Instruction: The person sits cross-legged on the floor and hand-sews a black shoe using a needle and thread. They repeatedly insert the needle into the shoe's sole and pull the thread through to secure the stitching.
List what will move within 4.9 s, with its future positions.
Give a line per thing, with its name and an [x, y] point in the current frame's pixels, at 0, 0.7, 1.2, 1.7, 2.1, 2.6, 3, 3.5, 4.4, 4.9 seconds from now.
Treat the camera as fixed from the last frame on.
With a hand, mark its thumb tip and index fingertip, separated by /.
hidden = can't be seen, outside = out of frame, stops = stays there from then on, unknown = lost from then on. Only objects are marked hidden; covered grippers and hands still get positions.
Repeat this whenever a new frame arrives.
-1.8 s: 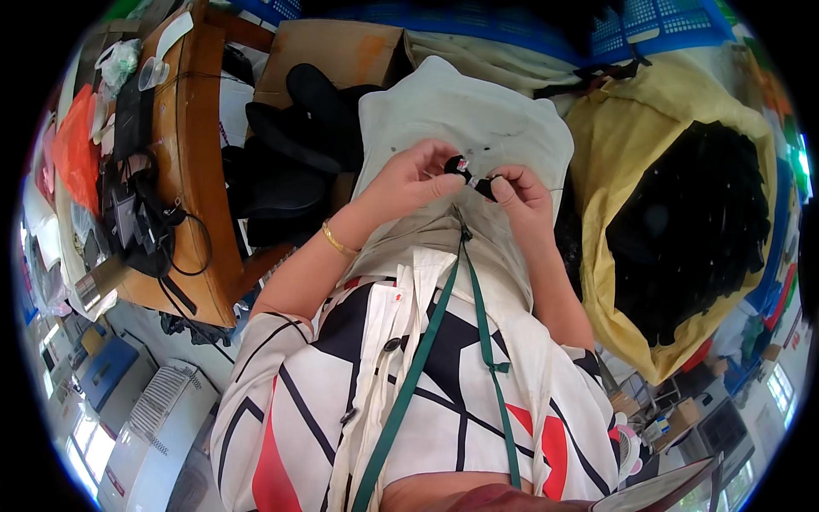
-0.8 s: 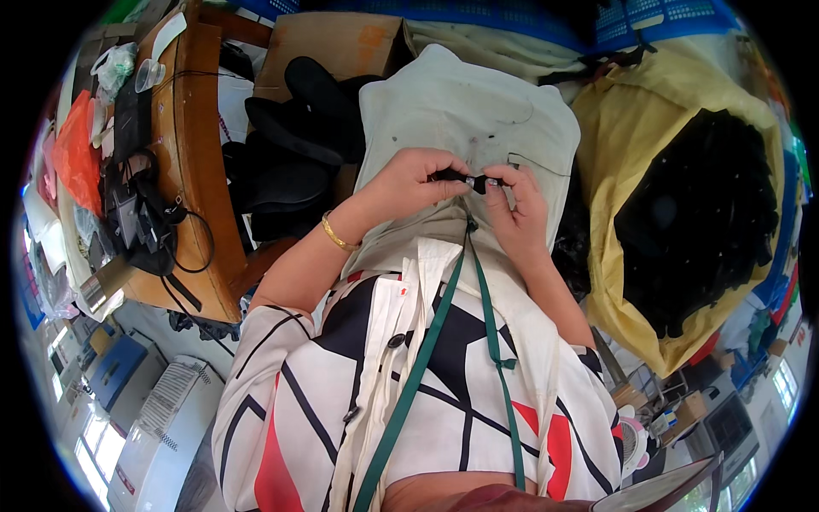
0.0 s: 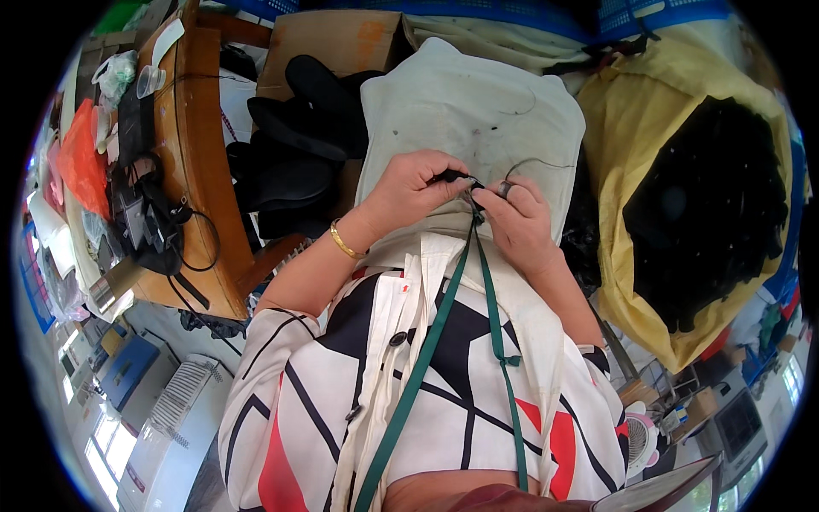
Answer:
small black bow with metal ornament: [466, 183] [470, 198] [468, 200] [468, 211] [469, 216] [466, 199] [461, 196] [454, 197] [453, 185] [464, 172]
sewing needle with black thread: [481, 187] [478, 194] [474, 195] [472, 206] [472, 202] [471, 197] [470, 192] [473, 192] hidden hidden
left hand: [459, 188]/[464, 176] [460, 199]/[470, 188] [460, 200]/[469, 189] [462, 213]/[469, 203] [466, 222]/[472, 212] [463, 205]/[464, 200] [462, 204]/[463, 199] [463, 207]/[466, 200] [447, 192]/[449, 188] [311, 134]/[288, 139]
right hand: [486, 203]/[480, 191] [501, 205]/[491, 197] [497, 206]/[486, 198] [487, 213]/[480, 211] [482, 212]/[473, 195] [480, 213]/[482, 200] [476, 221]/[473, 213] [463, 210]/[470, 206] [475, 189]/[475, 182] [481, 174]/[480, 170]

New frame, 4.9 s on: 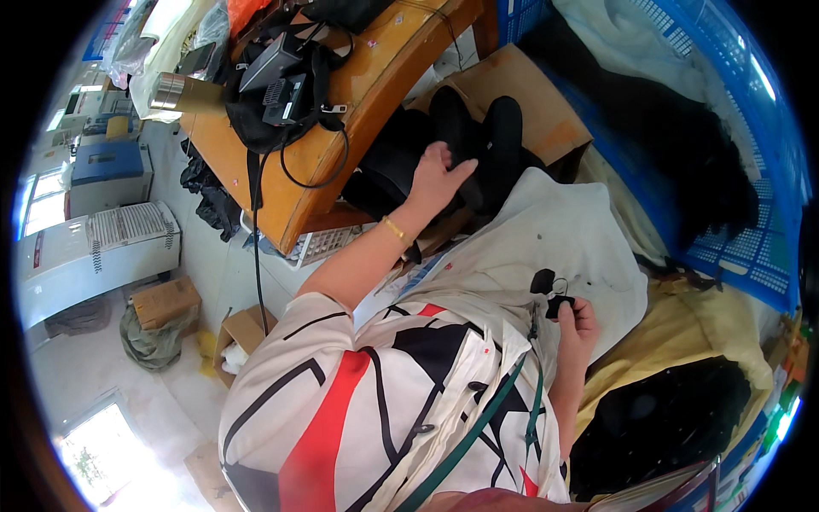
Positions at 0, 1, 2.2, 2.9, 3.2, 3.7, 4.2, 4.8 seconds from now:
black cloth shoe: [457, 138] [529, 272] [535, 264] [534, 264] [535, 266] [536, 267] [531, 265] [569, 259]
small black bow with metal ornament: [553, 294] [589, 310] hidden hidden hidden hidden hidden hidden
sewing needle with black thread: hidden hidden [541, 334] [542, 283] [541, 283] [541, 282] [545, 268] [581, 321]
left hand: [470, 164]/[445, 146] [515, 257]/[536, 245] [543, 272]/[548, 263] [540, 274]/[542, 268] [541, 276]/[544, 272] [541, 274]/[540, 271] [540, 277]/[542, 275] [543, 314]/[543, 295]
right hand: [563, 305]/[564, 302] [596, 323]/[596, 315] [548, 339]/[547, 333] [542, 301]/[541, 293] [541, 300]/[538, 294] [541, 297]/[540, 292] [544, 285]/[547, 282] [588, 318]/[583, 318]

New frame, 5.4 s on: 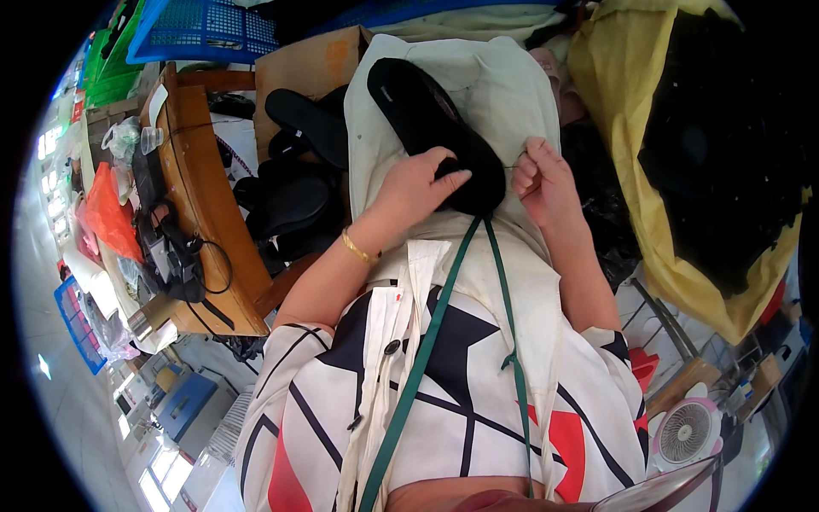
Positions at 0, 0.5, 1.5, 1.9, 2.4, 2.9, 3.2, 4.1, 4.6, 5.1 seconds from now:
small black bow with metal ornament: hidden hidden [458, 171] [458, 170] [457, 170] [459, 171] [468, 177] [475, 172] [474, 173] [456, 170]
sewing needle with black thread: [522, 152] [595, 165] [465, 176] [465, 175] [463, 175] [464, 175] [473, 177] hidden hidden [466, 155]
left hand: [466, 175]/[449, 163] [452, 182]/[443, 164] [445, 164]/[455, 168] [445, 163]/[454, 167] [444, 162]/[453, 168] [446, 165]/[454, 163] [456, 172]/[459, 166] [468, 178]/[469, 176] [470, 183]/[472, 180] [454, 177]/[456, 174]
right hand: [534, 141]/[533, 149] [614, 153]/[613, 161] [480, 185]/[473, 175] [479, 183]/[472, 175] [478, 184]/[471, 177] [479, 184]/[473, 177] [480, 183]/[477, 186] [482, 180]/[480, 182] [473, 178]/[480, 162] [477, 148]/[472, 144]

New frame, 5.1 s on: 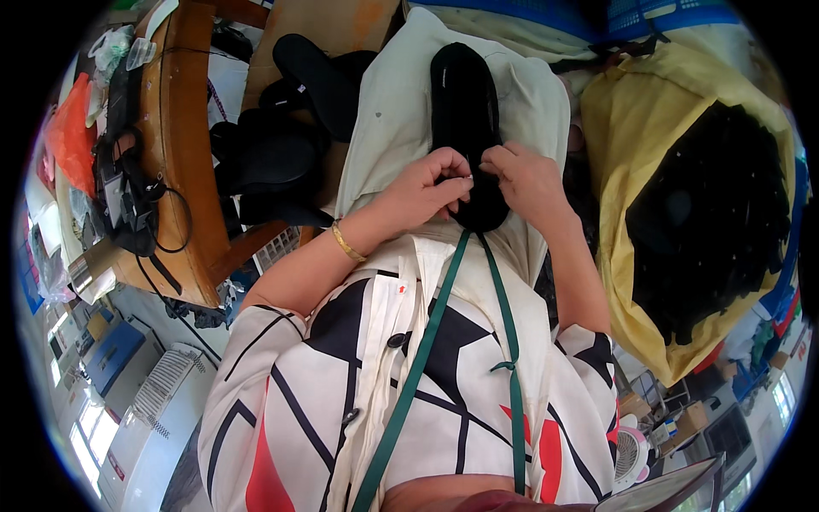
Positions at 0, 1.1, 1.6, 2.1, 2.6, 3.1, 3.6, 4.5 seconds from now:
black cloth shoe: [467, 133] [455, 147] [453, 148] [456, 148] [457, 148] [458, 147] [459, 140] [461, 147]
small black bow with metal ornament: [470, 177] [435, 205] [438, 201] [443, 202] [444, 202] hidden hidden [443, 196]
sewing needle with black thread: [482, 165] [497, 201] [570, 264] [451, 195] [451, 195] [435, 185] [432, 179] [450, 187]
left hand: [468, 184]/[469, 181] [435, 211]/[439, 202] [432, 204]/[435, 196] [425, 212]/[436, 203] [427, 211]/[437, 203] [431, 214]/[440, 203] [430, 208]/[436, 200] [433, 204]/[434, 190]
right hand: [496, 162]/[492, 156] [515, 181]/[505, 188] [600, 263]/[590, 267] [470, 207]/[461, 196] [470, 207]/[461, 196] [451, 190]/[456, 182] [441, 180]/[442, 173] [464, 198]/[461, 192]

